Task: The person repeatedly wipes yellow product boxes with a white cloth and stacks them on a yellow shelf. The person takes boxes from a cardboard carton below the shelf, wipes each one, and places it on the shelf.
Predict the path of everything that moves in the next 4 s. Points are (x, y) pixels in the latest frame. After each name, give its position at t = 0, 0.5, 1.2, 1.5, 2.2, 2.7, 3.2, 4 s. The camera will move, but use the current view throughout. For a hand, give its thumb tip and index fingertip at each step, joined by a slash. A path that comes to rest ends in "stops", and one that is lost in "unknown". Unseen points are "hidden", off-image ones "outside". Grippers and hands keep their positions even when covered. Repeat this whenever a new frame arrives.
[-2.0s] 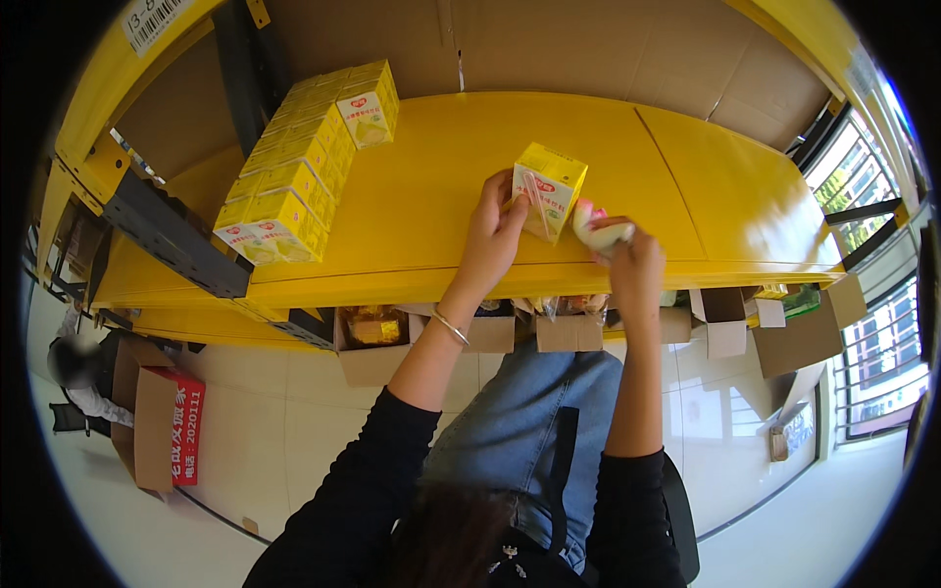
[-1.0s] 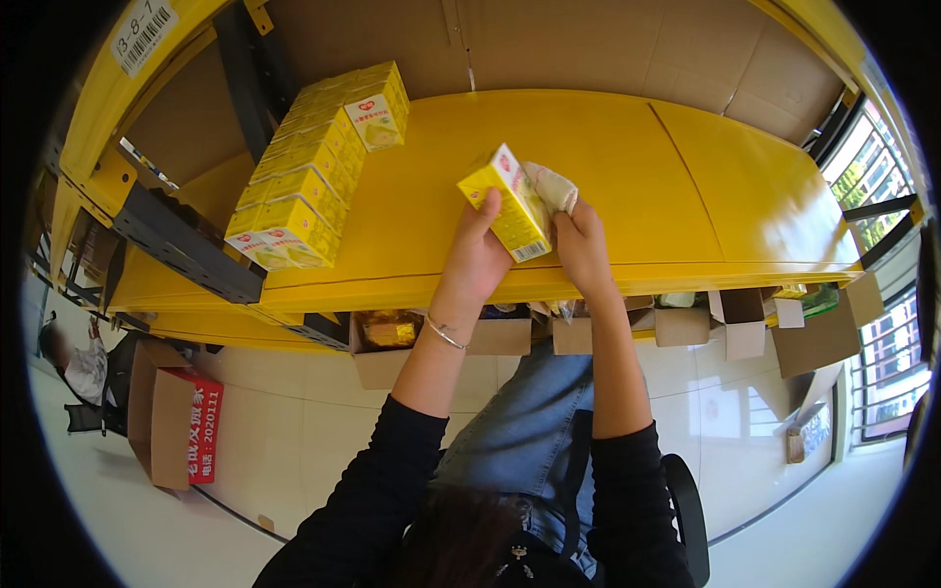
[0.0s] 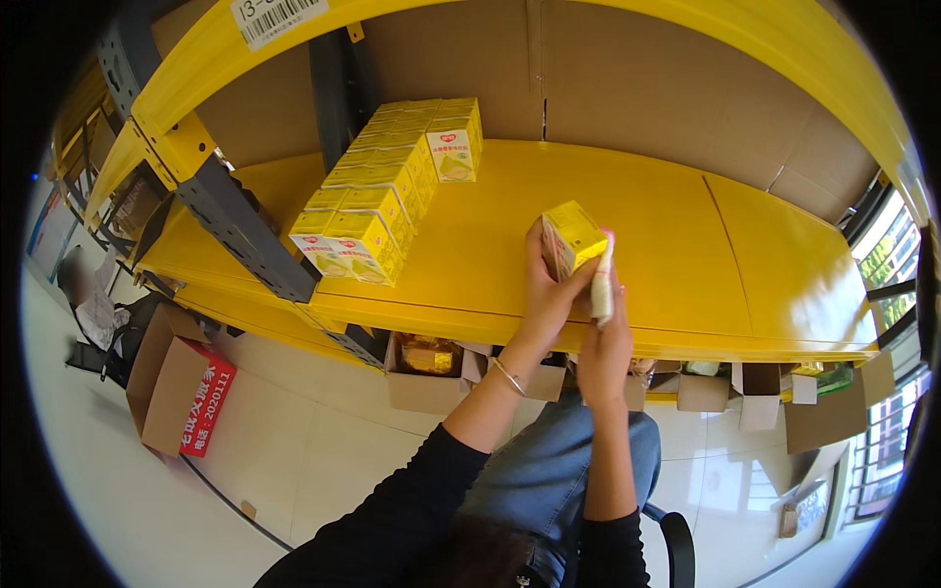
yellow drink carton: (572, 243) (553, 241) (541, 254) (529, 256) (459, 182) (447, 161) (431, 163) (463, 172)
white cloth with pink edging: (603, 279) (601, 288) (643, 266) (569, 263) (496, 199) (485, 171) (459, 182) (740, 401)
left hand: (598, 261)/(558, 216) (584, 258)/(531, 225) (537, 281)/(533, 229) (504, 276)/(488, 246) (467, 209)/(454, 207) (474, 202)/(452, 185) (438, 193)/(423, 184) (673, 420)/(687, 423)
right hand: (602, 318)/(611, 274) (583, 322)/(581, 291) (625, 293)/(636, 268) (547, 282)/(561, 251) (480, 209)/(506, 193) (466, 184)/(492, 174) (475, 210)/(480, 189) (743, 408)/(745, 395)

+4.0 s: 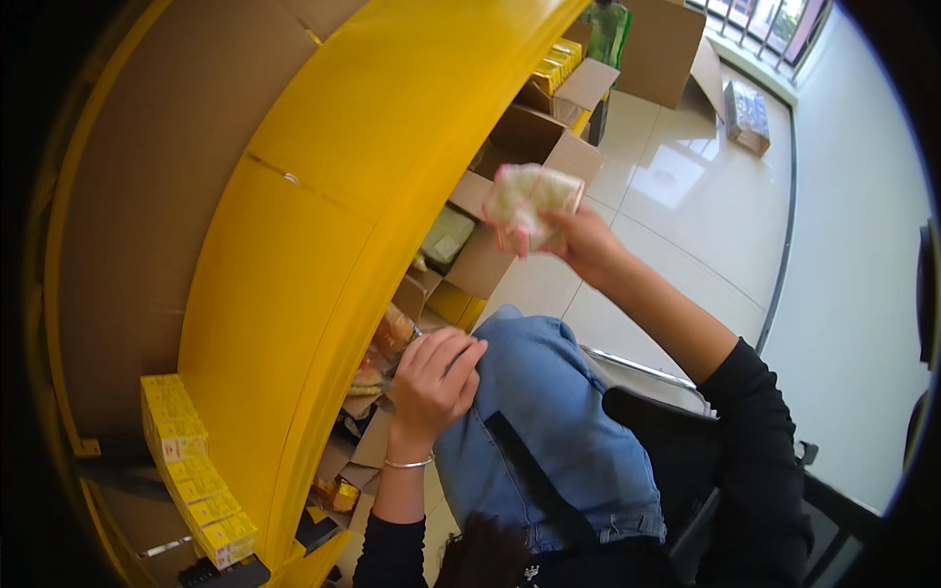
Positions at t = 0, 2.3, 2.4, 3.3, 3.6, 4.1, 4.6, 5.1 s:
yellow drink carton: hidden hidden hidden (492, 178) (536, 153) (368, 291) (239, 393) (238, 393)
white cloth with pink edging: (531, 206) hidden hidden hidden (562, 174) (464, 267) (248, 361) (212, 362)
left hand: (462, 359)/(477, 343) (453, 166)/(443, 152) (447, 168)/(430, 152) (453, 157)/(450, 150) (521, 182)/(506, 144) (387, 328)/(327, 307) (239, 406)/(210, 394) (243, 412)/(218, 380)
right hand: (540, 209)/(530, 192) (426, 168)/(437, 170) (430, 172)/(433, 172) (491, 151)/(479, 160) (560, 134)/(541, 139) (452, 286)/(424, 232) (236, 371)/(241, 355) (207, 351)/(188, 346)

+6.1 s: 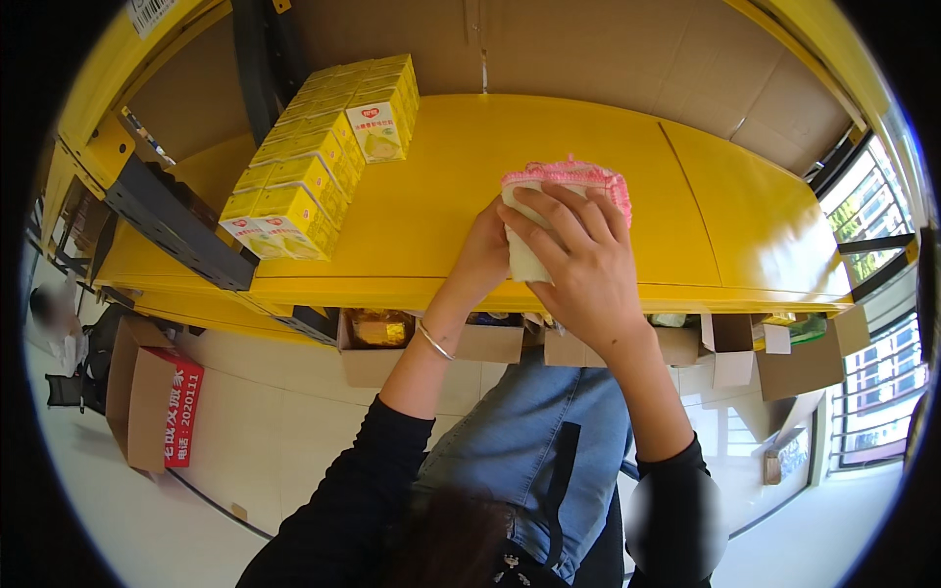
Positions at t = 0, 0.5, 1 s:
white cloth with pink edging: (562, 210) (614, 246) (608, 281)
right hand: (557, 254)/(528, 201) (612, 272)/(612, 220) (597, 312)/(590, 274)

